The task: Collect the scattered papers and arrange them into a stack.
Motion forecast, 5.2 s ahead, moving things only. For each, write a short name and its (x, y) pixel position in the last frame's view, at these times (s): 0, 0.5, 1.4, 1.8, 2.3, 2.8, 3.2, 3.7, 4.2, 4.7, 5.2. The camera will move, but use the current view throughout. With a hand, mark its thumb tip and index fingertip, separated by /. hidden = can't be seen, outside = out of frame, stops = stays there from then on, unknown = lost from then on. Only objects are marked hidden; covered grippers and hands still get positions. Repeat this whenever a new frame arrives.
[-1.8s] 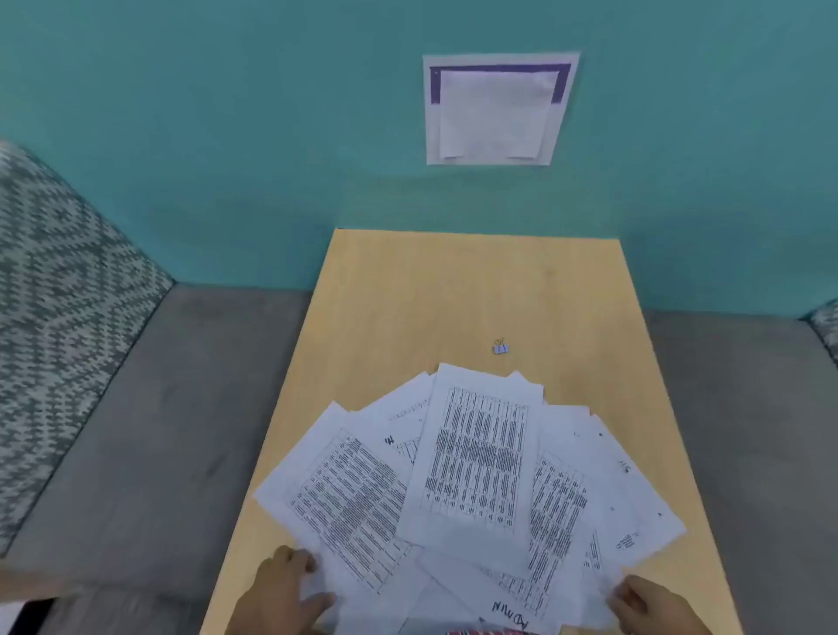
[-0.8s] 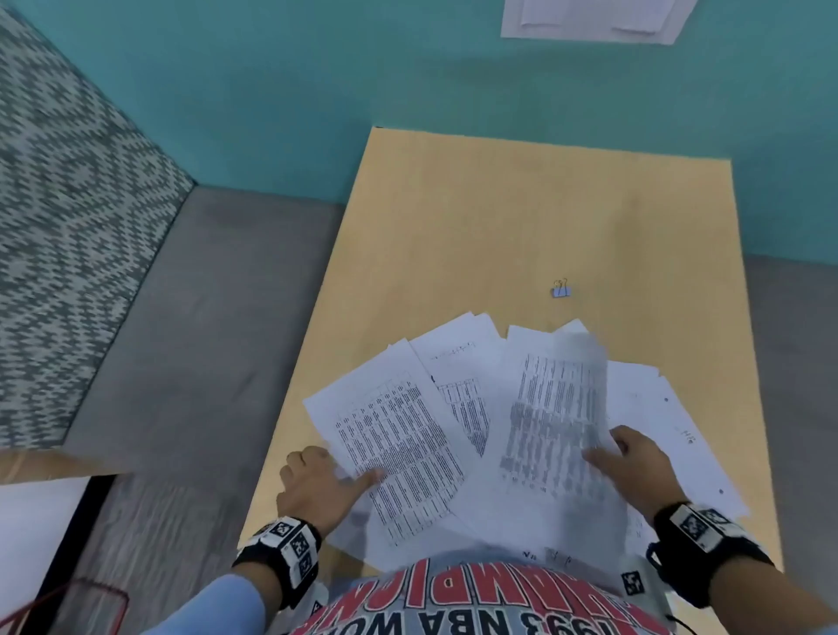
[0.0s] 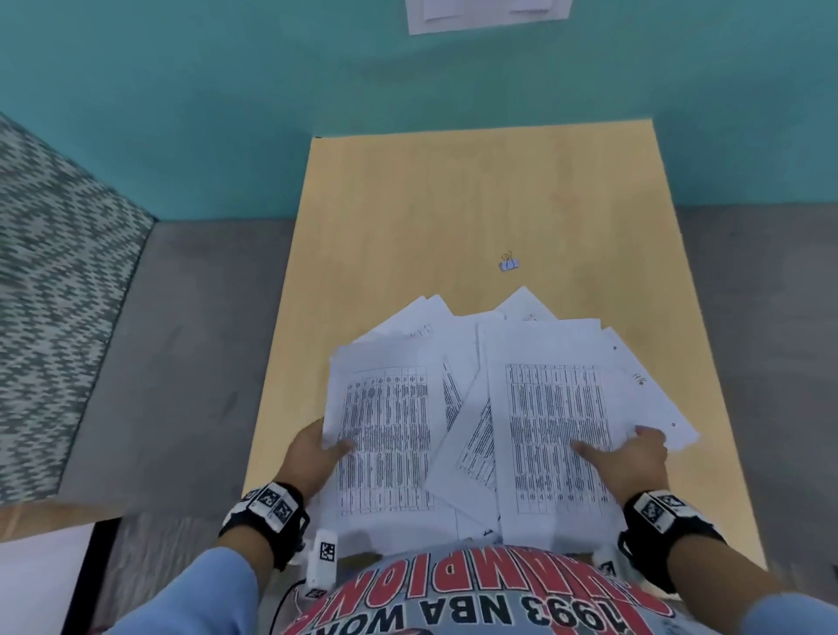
stack of printed white papers: (487, 439) (481, 431) (500, 418) (514, 423) (516, 424) (503, 421) (489, 420) (534, 373) (530, 311) (522, 334) (514, 359)
left hand: (353, 439)/(346, 425) (345, 441)/(343, 425) (386, 411)/(378, 392) (384, 407)/(381, 393) (370, 412)/(369, 405) (361, 429)/(358, 419) (348, 423)/(348, 416) (356, 367)/(357, 357) (414, 330)/(421, 313) (439, 336)/(436, 306) (451, 358)/(443, 329)
right hand: (572, 442)/(639, 435) (599, 420)/(614, 420) (611, 412)/(616, 405) (630, 438)/(636, 435) (642, 455)/(625, 448) (633, 441)/(627, 443) (627, 432)/(626, 425) (716, 372)/(704, 349) (642, 292)/(639, 279) (618, 303)/(607, 276) (578, 363)/(590, 371)

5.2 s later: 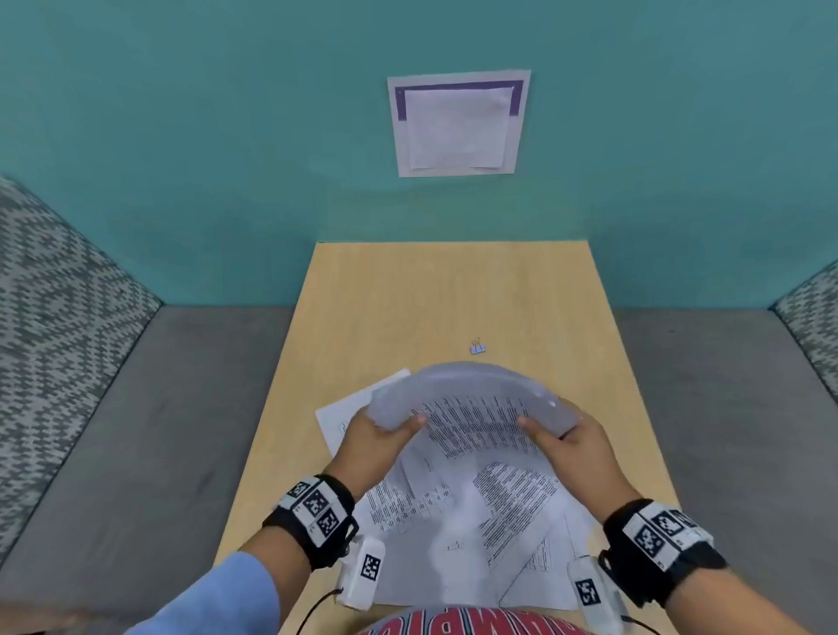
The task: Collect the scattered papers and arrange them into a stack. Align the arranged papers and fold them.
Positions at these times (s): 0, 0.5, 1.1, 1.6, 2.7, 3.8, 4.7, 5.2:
stack of printed white papers: (474, 419) (476, 408) (474, 405) (462, 423) (465, 452) (445, 469) (450, 440) (405, 440)
left hand: (422, 417)/(416, 393) (420, 401)/(416, 392) (414, 388)/(409, 379) (422, 415)/(423, 395) (379, 464)/(386, 463) (412, 448)/(436, 436) (420, 459)/(413, 441) (370, 446)/(354, 467)
right hand: (522, 419)/(529, 423) (525, 406)/(526, 393) (532, 400)/(535, 385) (500, 416)/(499, 428) (548, 464)/(546, 469) (467, 451)/(453, 440) (481, 467)/(499, 484) (442, 457)/(448, 464)

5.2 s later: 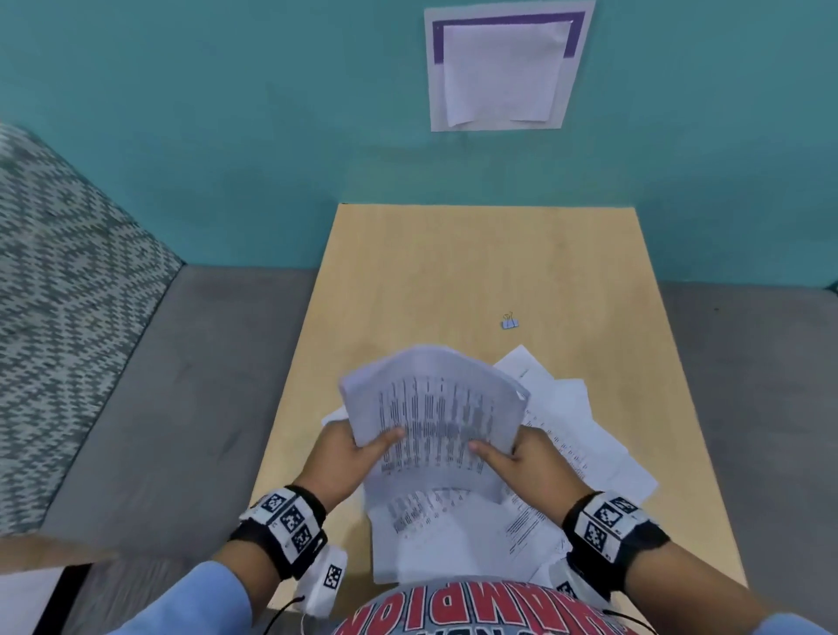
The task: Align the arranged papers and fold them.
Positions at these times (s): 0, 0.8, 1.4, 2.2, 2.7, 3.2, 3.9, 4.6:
stack of printed white papers: (436, 422) (290, 428) (328, 441) (318, 457) (323, 473) (341, 466) (364, 444) (514, 423)
left hand: (401, 429)/(382, 446) (265, 439)/(262, 437) (300, 444)/(301, 439) (291, 465)/(292, 463) (297, 479)/(297, 479) (312, 472)/(311, 472) (334, 449)/(332, 453) (410, 393)/(408, 381)
right hand: (475, 441)/(480, 447) (441, 468)/(473, 438) (573, 517)/(608, 519) (556, 506)/(626, 507) (564, 508)/(594, 508) (628, 482)/(629, 466) (710, 434)/(703, 432) (625, 419)/(614, 393)

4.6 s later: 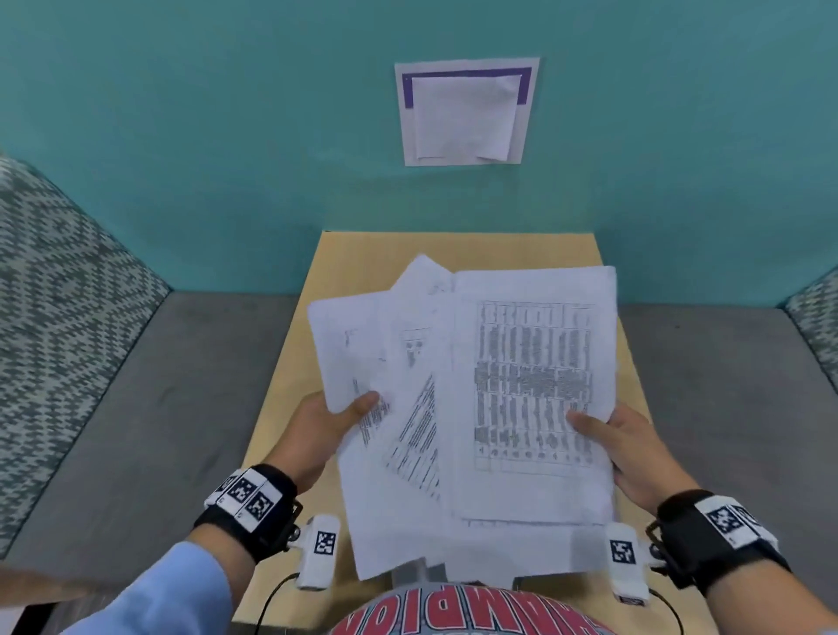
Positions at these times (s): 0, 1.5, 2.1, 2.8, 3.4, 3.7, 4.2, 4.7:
stack of printed white papers: (471, 419) (467, 392) (455, 376) (454, 379) (464, 403) (478, 408) (465, 406) (462, 419)
left hand: (374, 391)/(375, 383) (412, 411)/(397, 381) (389, 378)/(390, 356) (398, 368)/(396, 338) (428, 401)/(407, 423) (428, 408)/(429, 393) (413, 376)/(402, 344) (420, 392)/(406, 403)
right hand: (572, 414)/(563, 392) (533, 424)/(533, 396) (609, 375)/(579, 362) (518, 394)/(510, 351) (515, 414)/(517, 403) (520, 415)/(519, 405) (515, 405)/(513, 386) (531, 432)/(549, 396)

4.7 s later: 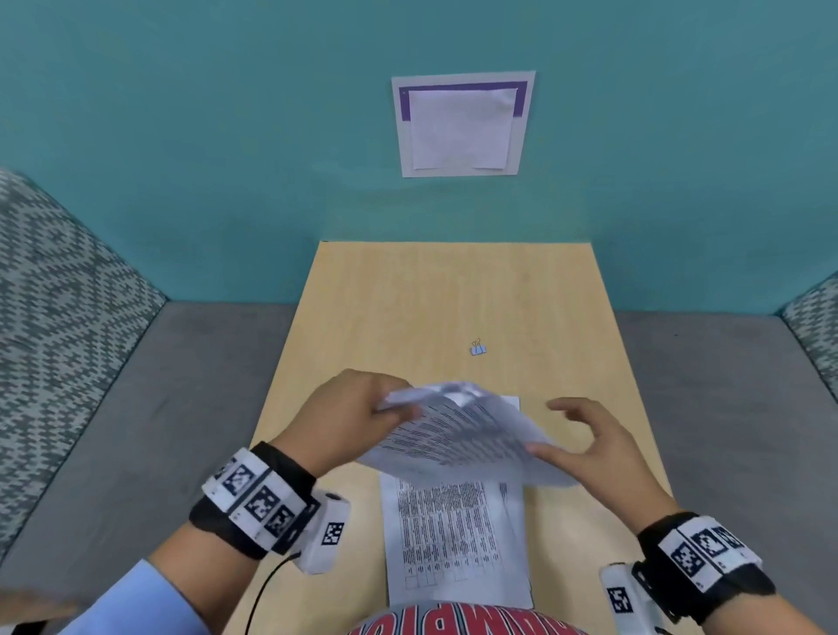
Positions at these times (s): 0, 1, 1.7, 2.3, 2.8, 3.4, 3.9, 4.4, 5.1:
stack of printed white papers: (461, 436) (462, 432) (442, 449) (455, 428) (452, 432) (412, 438) (280, 452) (285, 461) (313, 489)
left hand: (418, 409)/(404, 421) (387, 452)/(381, 428) (425, 429)/(442, 410) (420, 438)/(425, 420) (423, 433)/(411, 432) (369, 439)/(357, 453) (249, 471)/(244, 467) (251, 476)/(247, 480) (282, 494)/(275, 506)
right hand: (531, 449)/(549, 411) (538, 460)/(540, 444) (455, 431)/(442, 421) (483, 436)/(475, 420) (478, 431)/(492, 450) (454, 452)/(463, 456) (457, 501)/(481, 501) (475, 499)/(518, 496) (531, 504)/(542, 485)

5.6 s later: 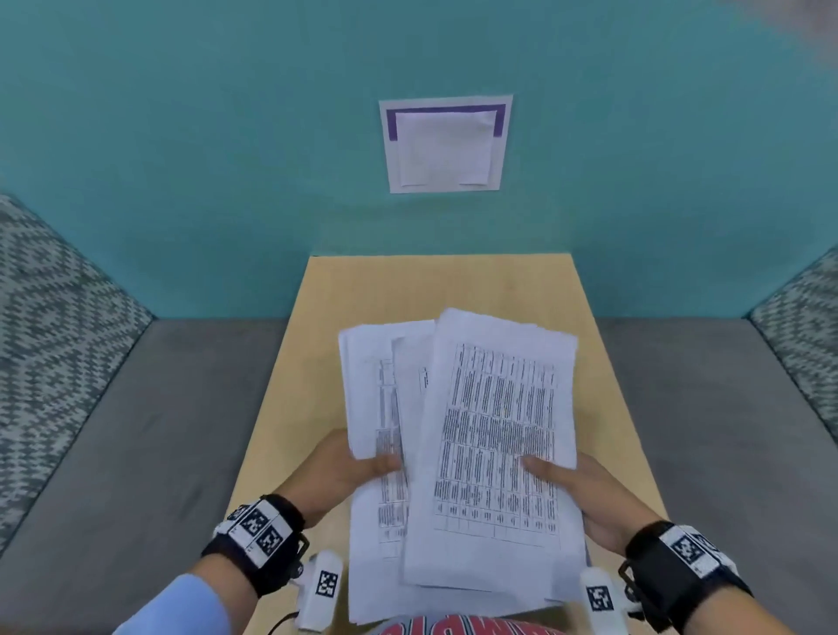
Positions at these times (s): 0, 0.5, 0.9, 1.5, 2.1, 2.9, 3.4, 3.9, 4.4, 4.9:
stack of printed white papers: (465, 461) (487, 458) (475, 434) (457, 461) (455, 470) (451, 455) (460, 455) (484, 464) (463, 463) (440, 467)
left hand: (402, 455)/(405, 433) (418, 468)/(425, 448) (406, 442)/(409, 423) (401, 451)/(397, 426) (422, 452)/(407, 460) (384, 480)/(385, 460) (379, 472)/(376, 445) (467, 465)/(462, 429) (461, 463)/(440, 461) (395, 460)/(373, 462)
right hand: (526, 463)/(517, 445) (524, 471)/(519, 453) (513, 450)/(512, 429) (499, 450)/(500, 430) (497, 446)/(495, 434) (523, 479)/(516, 467) (528, 480)/(525, 454) (532, 472)/(520, 462) (484, 458)/(473, 434) (508, 459)/(510, 466)

